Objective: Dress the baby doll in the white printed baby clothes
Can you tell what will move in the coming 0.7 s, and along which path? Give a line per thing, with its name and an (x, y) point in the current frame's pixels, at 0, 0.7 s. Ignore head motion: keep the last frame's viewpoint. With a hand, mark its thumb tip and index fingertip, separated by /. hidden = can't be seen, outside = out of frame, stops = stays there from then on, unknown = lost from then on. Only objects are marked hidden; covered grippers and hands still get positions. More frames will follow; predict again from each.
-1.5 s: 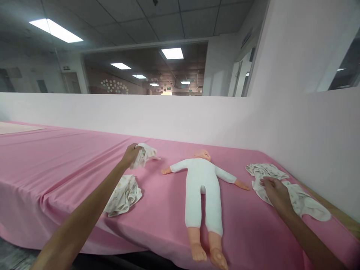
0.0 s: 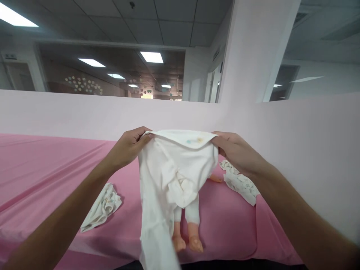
white printed baby shirt: (174, 173) (183, 188)
left hand: (154, 134)/(154, 141) (206, 213)/(197, 224)
right hand: (209, 137)/(206, 147) (175, 131)/(178, 139)

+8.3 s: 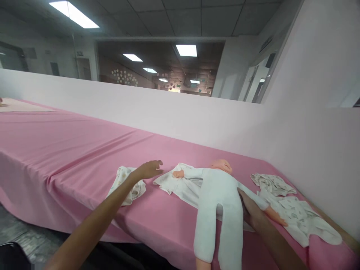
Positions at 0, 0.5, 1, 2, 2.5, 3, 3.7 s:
white printed baby shirt: (184, 187) (186, 188) (185, 187) (183, 187) (182, 187) (186, 186) (192, 185)
left hand: (164, 170)/(163, 166) (172, 169)/(172, 173) (177, 165)/(176, 166) (176, 167)/(173, 168) (179, 168)/(175, 170) unknown
right hand: (233, 188)/(230, 191) (220, 175)/(219, 174) (196, 173)/(193, 169) (196, 172)/(194, 168) (197, 172)/(193, 167) (196, 172)/(193, 167) (198, 168)/(196, 164)

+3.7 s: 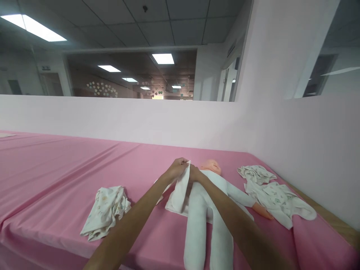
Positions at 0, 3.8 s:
left hand: (190, 162)/(190, 163) (220, 177)/(221, 172)

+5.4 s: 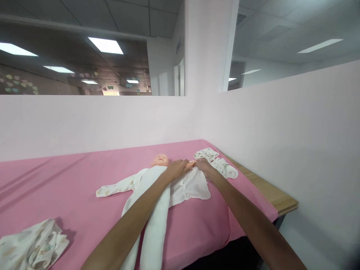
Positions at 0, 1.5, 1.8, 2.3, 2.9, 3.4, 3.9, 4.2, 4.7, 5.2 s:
baby doll with white body: (154, 184) (152, 191) stops
white printed baby shirt: (186, 186) (175, 189) (166, 188) (164, 194) (153, 190) (150, 192) stops
left hand: (190, 168)/(188, 166) (138, 179)/(136, 185) (136, 179)/(135, 185) (151, 175)/(152, 172) (155, 168)/(153, 170) (155, 165)/(155, 170) (156, 165)/(157, 169) (155, 167)/(156, 171) (154, 166)/(154, 171) (153, 167)/(152, 172)
right hand: (193, 165)/(195, 165) (182, 188)/(178, 188) (162, 187)/(159, 179) (171, 175)/(174, 174) (163, 155)/(164, 157) (162, 164)/(160, 165) (160, 164)/(157, 164) (157, 167)/(154, 166) (158, 171)/(152, 168) (158, 170)/(153, 166)

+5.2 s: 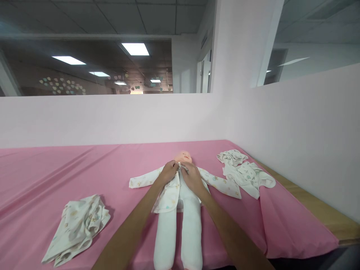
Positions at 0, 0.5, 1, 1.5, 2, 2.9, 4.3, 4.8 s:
white printed baby shirt: (174, 189) (174, 189) (176, 185) (176, 187) (176, 186) (177, 184) (180, 179) (181, 177)
left hand: (178, 163)/(177, 168) (178, 164)/(179, 168) (177, 174)/(176, 177) (175, 174)/(177, 177) (175, 167)/(178, 169) (179, 171)/(179, 176) (175, 187)/(177, 190) (177, 178)/(179, 181)
right hand: (183, 167)/(178, 163) (184, 168)/(183, 164) (191, 171)/(192, 172) (189, 170)/(189, 171) (190, 171)/(187, 171) (183, 171)/(178, 173) (193, 187)/(192, 185) (191, 178)/(188, 179)

